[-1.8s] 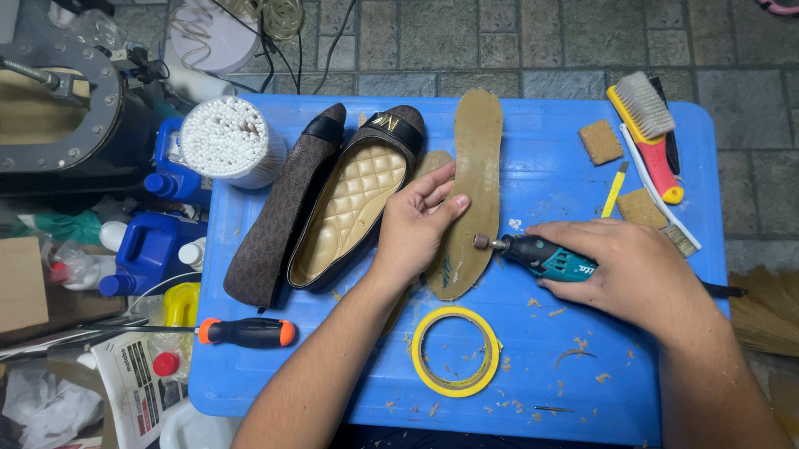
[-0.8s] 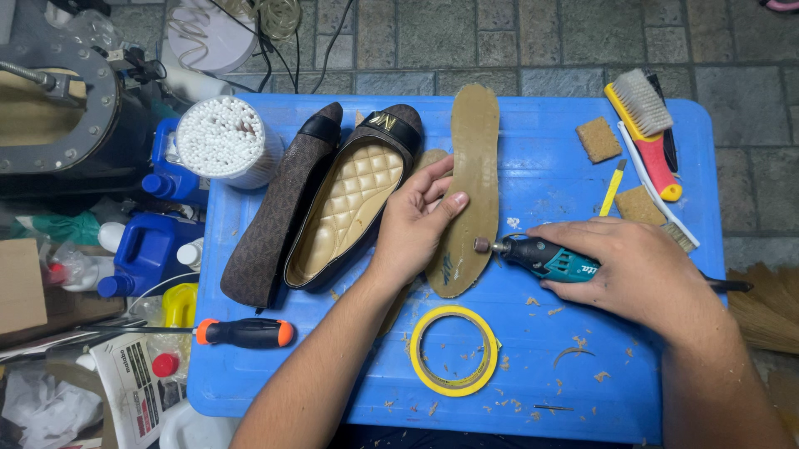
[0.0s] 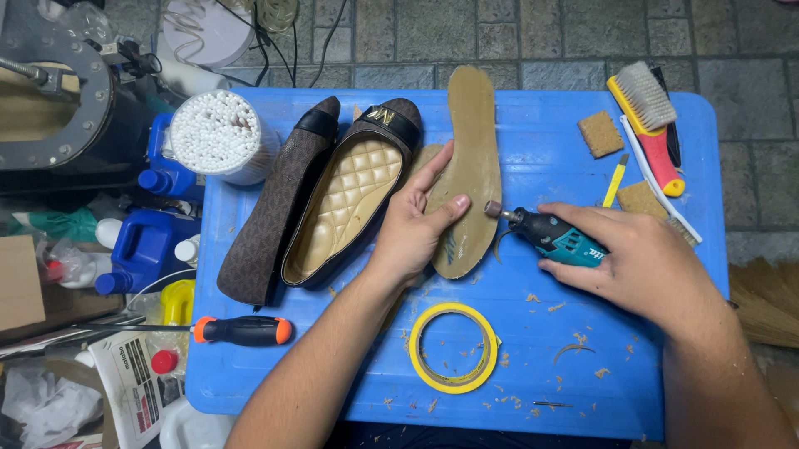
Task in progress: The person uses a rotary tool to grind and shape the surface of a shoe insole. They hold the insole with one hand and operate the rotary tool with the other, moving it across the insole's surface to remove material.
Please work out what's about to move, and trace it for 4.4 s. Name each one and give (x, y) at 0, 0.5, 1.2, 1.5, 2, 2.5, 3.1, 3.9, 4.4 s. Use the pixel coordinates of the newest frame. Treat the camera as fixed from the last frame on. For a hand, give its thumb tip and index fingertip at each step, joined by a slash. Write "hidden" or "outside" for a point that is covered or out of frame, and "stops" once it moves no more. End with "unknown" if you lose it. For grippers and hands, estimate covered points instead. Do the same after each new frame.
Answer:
teal and black rotary tool: (563, 239) (556, 253) (552, 257) (553, 252) (547, 268) (551, 267) (557, 247) (549, 256) (542, 264)
left hand: (468, 202)/(455, 144) (465, 199)/(456, 150) (462, 196)/(453, 152) (460, 195)/(451, 152) (456, 192)/(447, 152) (457, 190)/(451, 156) (468, 197)/(469, 168) (458, 191)/(459, 160) (455, 185)/(454, 158)
right hand: (545, 269)/(544, 208) (542, 279)/(532, 221) (533, 285)/(528, 225) (534, 279)/(533, 221) (528, 301)/(516, 235) (536, 299)/(521, 235) (541, 273)/(537, 215) (534, 283)/(529, 222) (525, 292)/(520, 233)

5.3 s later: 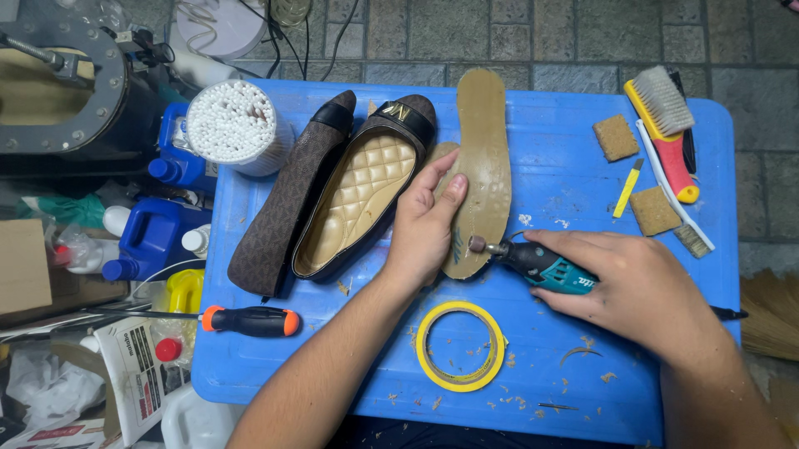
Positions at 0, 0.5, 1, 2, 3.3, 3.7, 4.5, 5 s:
teal and black rotary tool: (554, 269) (575, 260) (569, 255) (560, 271) (561, 277) (562, 264) (556, 276) (556, 277)
left hand: (463, 177)/(467, 152) (473, 199)/(473, 162) (472, 198)/(480, 174) (472, 197)/(481, 176) (468, 195)/(469, 165) (474, 198)/(480, 170) (471, 194)/(476, 167) (469, 196)/(469, 166)
right hand: (539, 295)/(528, 237) (552, 289)/(554, 227) (547, 281)/(549, 224) (538, 304)/(535, 238) (542, 307)/(535, 244) (541, 292)/(538, 228) (537, 306)/(529, 243) (538, 306)/(527, 243)

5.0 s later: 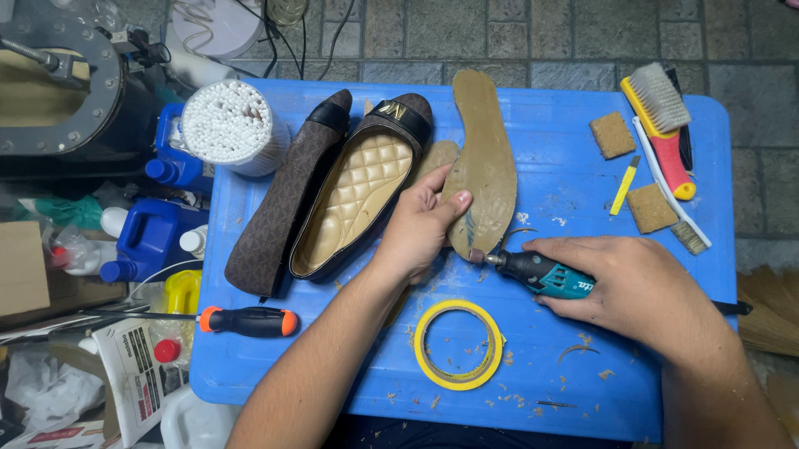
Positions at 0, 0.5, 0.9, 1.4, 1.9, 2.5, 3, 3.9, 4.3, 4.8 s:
tan shoe insole with blue mark: (487, 167) (487, 166) (488, 174) (485, 198) (479, 225) (451, 245) stops
teal and black rotary tool: (553, 276) (552, 269) (567, 269) (621, 232) (632, 227) (602, 223) (585, 221) stops
left hand: (466, 195)/(466, 165) (469, 192)/(473, 163) (462, 204)/(472, 188) (479, 229)/(482, 203) (481, 234)/(487, 197) (472, 204)/(479, 189) stops
right hand: (535, 305)/(524, 241) (533, 297)/(525, 233) (545, 301)/(538, 236) (586, 256)/(606, 188) (591, 249)/(616, 181) (569, 245)/(587, 179) (558, 243)/(570, 180) (556, 245)/(570, 184) (557, 246)/(569, 185) (561, 243)/(575, 181)

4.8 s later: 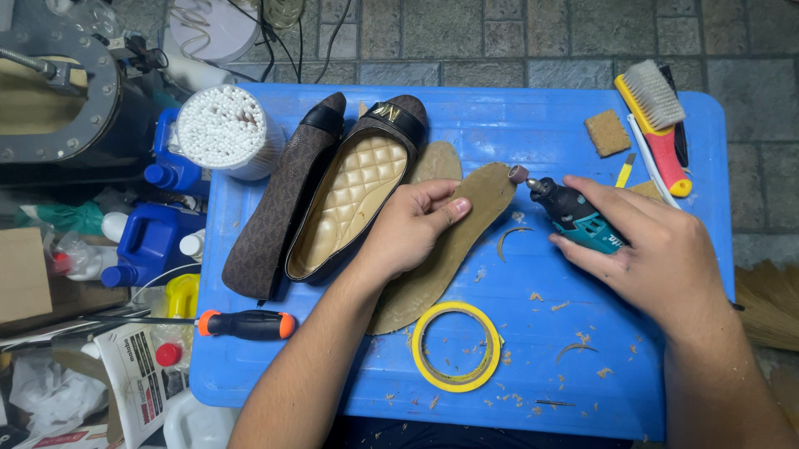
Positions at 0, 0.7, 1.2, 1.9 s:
teal and black rotary tool: (584, 220) (559, 235) (549, 239) (548, 235)
left hand: (469, 203)/(478, 192) (465, 201)/(476, 190) (460, 197)/(473, 188) (457, 186)/(475, 185)
right hand: (557, 242)/(570, 180) (538, 260)/(539, 200) (533, 262)/(530, 204) (529, 259)/(532, 199)

